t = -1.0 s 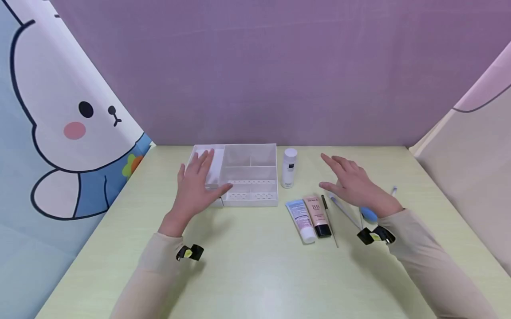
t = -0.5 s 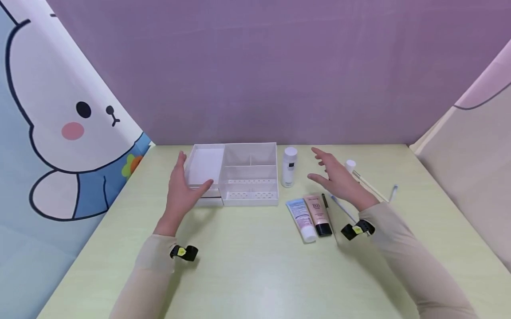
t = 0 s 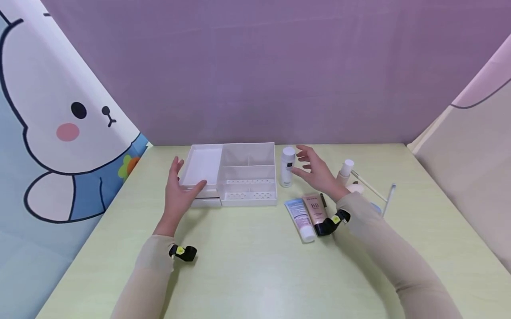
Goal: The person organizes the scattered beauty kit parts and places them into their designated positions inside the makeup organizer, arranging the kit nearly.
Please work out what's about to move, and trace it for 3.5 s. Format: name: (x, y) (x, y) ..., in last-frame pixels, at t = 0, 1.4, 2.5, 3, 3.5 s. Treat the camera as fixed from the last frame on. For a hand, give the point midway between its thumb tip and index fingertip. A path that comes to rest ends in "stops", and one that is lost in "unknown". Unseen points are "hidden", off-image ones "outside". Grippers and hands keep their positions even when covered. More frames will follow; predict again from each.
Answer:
white bottle with black label: (287, 167) (287, 168) (284, 156) (281, 148) (274, 141)
left hand: (189, 169) (189, 180) stops
right hand: (294, 157) (285, 155) (281, 141) (276, 133) (268, 125)

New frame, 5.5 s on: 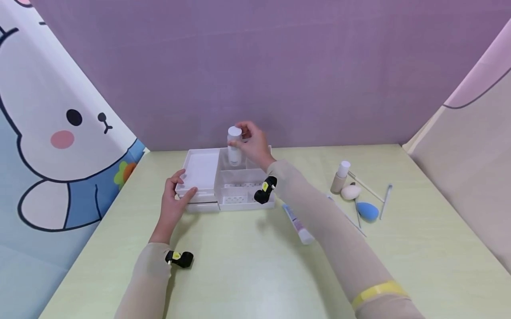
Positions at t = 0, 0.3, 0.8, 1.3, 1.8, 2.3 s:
white bottle with black label: (235, 146) (234, 150) (231, 156) stops
right hand: (230, 135) (231, 140) (227, 151) (226, 154) (224, 150) (226, 149)

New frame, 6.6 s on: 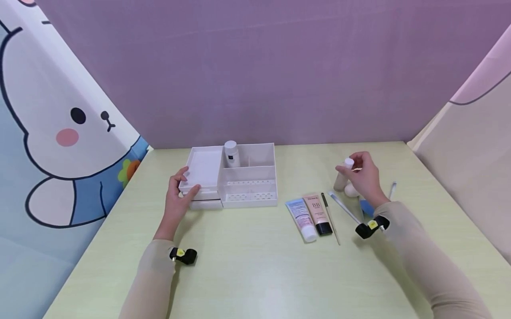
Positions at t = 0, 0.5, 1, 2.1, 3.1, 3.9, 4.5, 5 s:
beige foundation bottle with white cap: (343, 175) (343, 176) (343, 173) (324, 168) (302, 161) (282, 151) (263, 145) (255, 147)
right hand: (344, 162) (344, 163) (343, 159) (324, 151) (299, 146) (277, 136) (257, 134) (248, 135)

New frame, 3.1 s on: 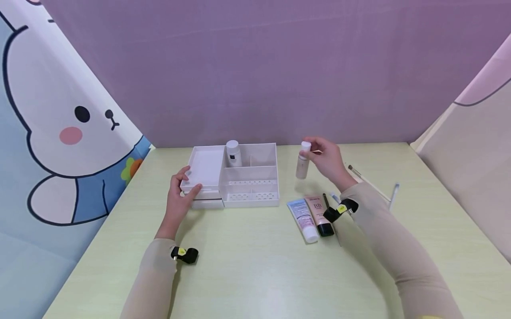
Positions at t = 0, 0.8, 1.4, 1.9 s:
beige foundation bottle with white cap: (303, 160) (283, 150) (265, 145) (256, 146)
right hand: (301, 146) (279, 136) (259, 134) (250, 135)

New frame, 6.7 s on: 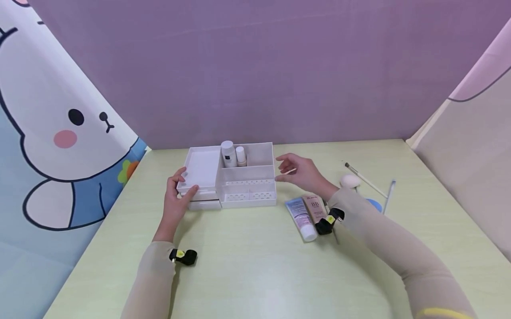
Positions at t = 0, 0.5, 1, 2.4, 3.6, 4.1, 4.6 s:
blue, white and pink tube: (301, 220) (301, 220) (301, 220) (302, 216) (302, 214) (296, 210) (289, 202)
right hand: (275, 169) (280, 188) (288, 202) (289, 206) (290, 202) (289, 196) (286, 187)

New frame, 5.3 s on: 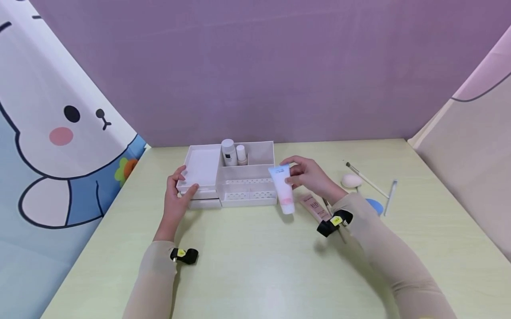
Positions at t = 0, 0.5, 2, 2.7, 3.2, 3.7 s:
blue, white and pink tube: (283, 189) (277, 175) (266, 154) (260, 147) (257, 147) (255, 152)
right hand: (282, 173) (279, 160) (269, 141) (263, 135) (260, 137) (258, 143)

